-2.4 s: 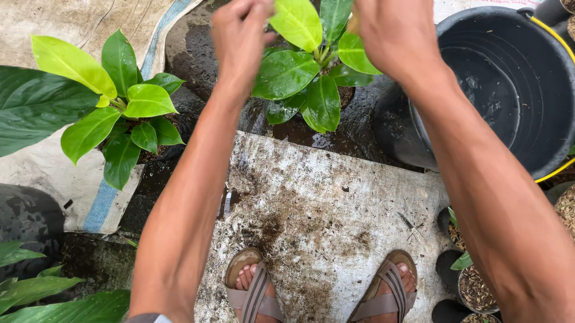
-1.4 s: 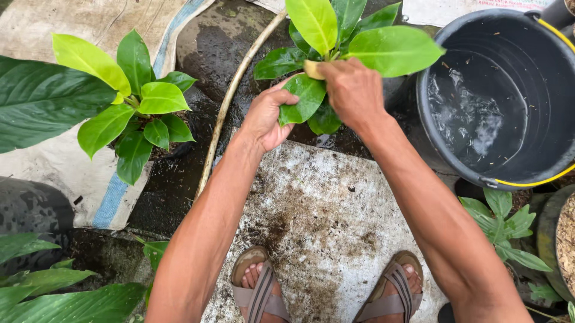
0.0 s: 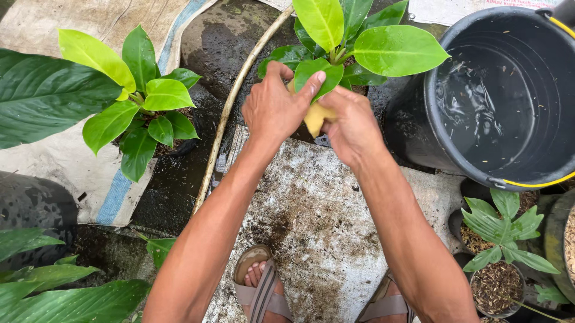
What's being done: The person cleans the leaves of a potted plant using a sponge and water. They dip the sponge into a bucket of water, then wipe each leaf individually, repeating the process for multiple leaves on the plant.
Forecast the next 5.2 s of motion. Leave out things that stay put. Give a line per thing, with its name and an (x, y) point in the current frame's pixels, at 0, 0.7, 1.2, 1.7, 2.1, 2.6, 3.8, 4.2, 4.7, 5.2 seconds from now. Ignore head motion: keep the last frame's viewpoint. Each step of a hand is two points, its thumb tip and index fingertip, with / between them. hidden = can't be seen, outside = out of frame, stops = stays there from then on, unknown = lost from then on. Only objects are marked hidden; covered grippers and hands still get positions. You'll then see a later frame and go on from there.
yellow sponge: (317, 117) (465, 63) (406, 43) (350, 47) (326, 86) (367, 121) (385, 110) (483, 116) (479, 118) (470, 108)
left hand: (320, 79)/(288, 78) (378, 89)/(374, 92) (364, 83)/(358, 75) (343, 99)/(344, 81) (297, 80)/(337, 67) (326, 67)/(332, 57) (338, 89)/(342, 104) (278, 113)/(280, 105) (279, 84)/(277, 93) (325, 119)/(323, 116)
right hand: (323, 99)/(312, 92) (489, 58)/(474, 34) (421, 47)/(420, 5) (372, 52)/(351, 45) (351, 91)/(334, 88) (378, 118)/(371, 104) (413, 107)/(410, 91) (513, 116)/(515, 91) (501, 120)/(507, 97) (467, 118)/(476, 95)

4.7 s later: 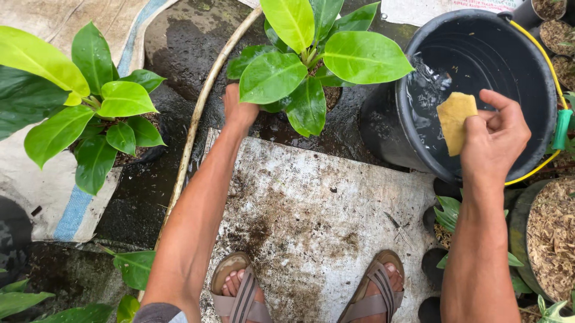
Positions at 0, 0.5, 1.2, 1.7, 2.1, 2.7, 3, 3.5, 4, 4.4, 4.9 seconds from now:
yellow sponge: (456, 121) (448, 109) (347, 99) (293, 84) (289, 70) (275, 110) (269, 136) (286, 140) (302, 144) (334, 136) (352, 96)
left hand: (259, 85)/(257, 94) (307, 122)/(305, 118) (291, 116)/(299, 103) (282, 105)/(287, 81) (277, 109)/(287, 86) (248, 95)/(282, 88) (252, 92)/(283, 84) (294, 112)/(294, 105) (300, 114)/(284, 125) (281, 108)/(290, 96) (311, 124)/(317, 120)
right hand: (477, 123)/(482, 100) (445, 120)/(453, 97) (338, 106)/(331, 88) (294, 91)/(286, 76) (302, 75)/(291, 72) (294, 116)/(279, 112) (296, 150)/(279, 142) (311, 102)/(303, 86) (315, 141)/(300, 122) (348, 132)/(335, 108) (376, 87)/(362, 66)

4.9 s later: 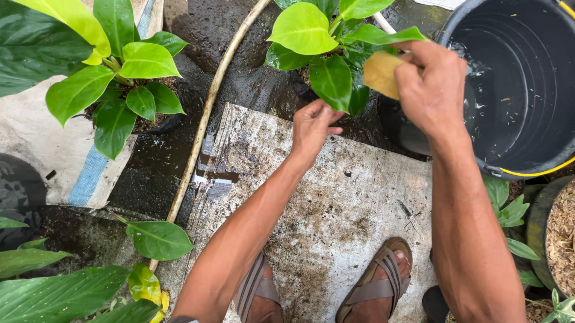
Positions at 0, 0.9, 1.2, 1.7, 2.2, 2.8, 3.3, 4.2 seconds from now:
yellow sponge: (383, 74) (334, 89) (348, 125) (447, 62) (304, 16) (309, 86) (317, 76) (535, 81)
left hand: (332, 104)/(338, 101) (319, 86)/(343, 84) (344, 107)/(348, 104) (269, 71)/(288, 73) outside/(324, 8) (301, 31)/(296, 1) (330, 37)/outside (280, 56)/(289, 60)
right hand: (411, 65)/(398, 43) (360, 109)/(351, 99) (370, 142)/(353, 130) (470, 77)/(462, 38) (324, 45)/(307, 11) (324, 80)/(309, 68) (331, 74)/(321, 45) (541, 98)/(549, 57)

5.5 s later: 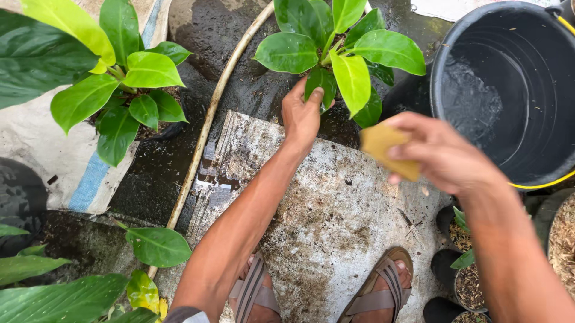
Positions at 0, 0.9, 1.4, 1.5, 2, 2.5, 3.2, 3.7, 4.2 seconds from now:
yellow sponge: (390, 151) (303, 92) (341, 131) (339, 122) (331, 127) (353, 144) (515, 102) (487, 117) (338, 93)
left hand: (323, 88)/(324, 71) (288, 84)/(314, 76) (319, 85)/(321, 88) (321, 87)/(322, 92) (329, 95)/(313, 113) (283, 77)/(288, 81) (304, 93)/(300, 95) (310, 93)/(331, 99) (332, 113)/(333, 83)
right hand: (397, 151)/(383, 134) (321, 101)/(305, 90) (345, 112)/(338, 106) (344, 95)/(332, 95) (337, 106)/(329, 99) (360, 142)/(359, 128) (524, 104)/(535, 86) (498, 108)/(490, 101) (350, 106)/(345, 84)

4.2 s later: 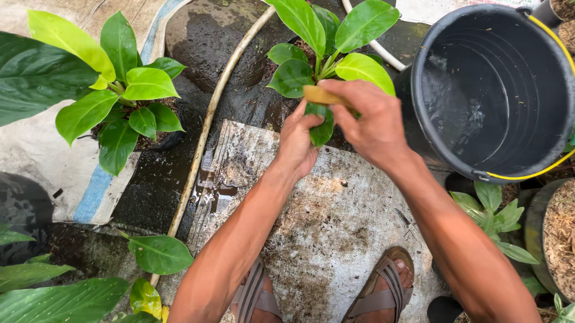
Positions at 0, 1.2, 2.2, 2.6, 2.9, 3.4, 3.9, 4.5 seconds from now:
yellow sponge: (323, 96) (326, 77) (337, 35) (336, 40) (336, 52) hidden hidden (457, 97)
left hand: (321, 116)/(322, 89) (312, 125)/(315, 88) (312, 122)/(315, 84) (311, 121)/(314, 85) (312, 121)/(315, 84) (311, 122)/(315, 84) (311, 123)/(313, 86) (312, 118)/(314, 85)
right hand: (336, 108)/(329, 88) (347, 81)/(341, 69) (343, 44)/(345, 35) (348, 50)/(340, 44) (349, 52)/(344, 48) (450, 108)/(447, 103) (363, 47)/(345, 47) (461, 107)/(447, 93)

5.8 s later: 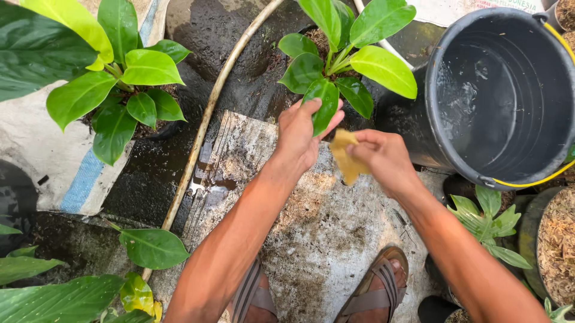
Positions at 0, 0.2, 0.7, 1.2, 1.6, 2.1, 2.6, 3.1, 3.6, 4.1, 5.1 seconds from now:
yellow sponge: (347, 155) (347, 93) (364, 93) (348, 139) (347, 100) (338, 121) (333, 132) (331, 156) (426, 166) (493, 113) (322, 89)
left hand: (319, 98)/(330, 93) (331, 104)/(340, 108) (352, 113)/(323, 125) (338, 103)/(346, 105) (338, 109)/(332, 138) (338, 109)/(301, 106) (331, 109)/(309, 128) (325, 108)/(301, 101) (290, 81)/(291, 80) (305, 105)/(305, 110) (313, 105)/(321, 85)
right hand: (351, 145)/(342, 136) (347, 102)/(336, 96) (365, 106)/(360, 99) (365, 139)/(365, 131) (346, 111)/(338, 101) (350, 113)/(342, 100) (336, 108)/(322, 99) (344, 156)/(322, 145) (444, 165)/(418, 148) (497, 124)/(499, 102) (335, 88)/(327, 79)

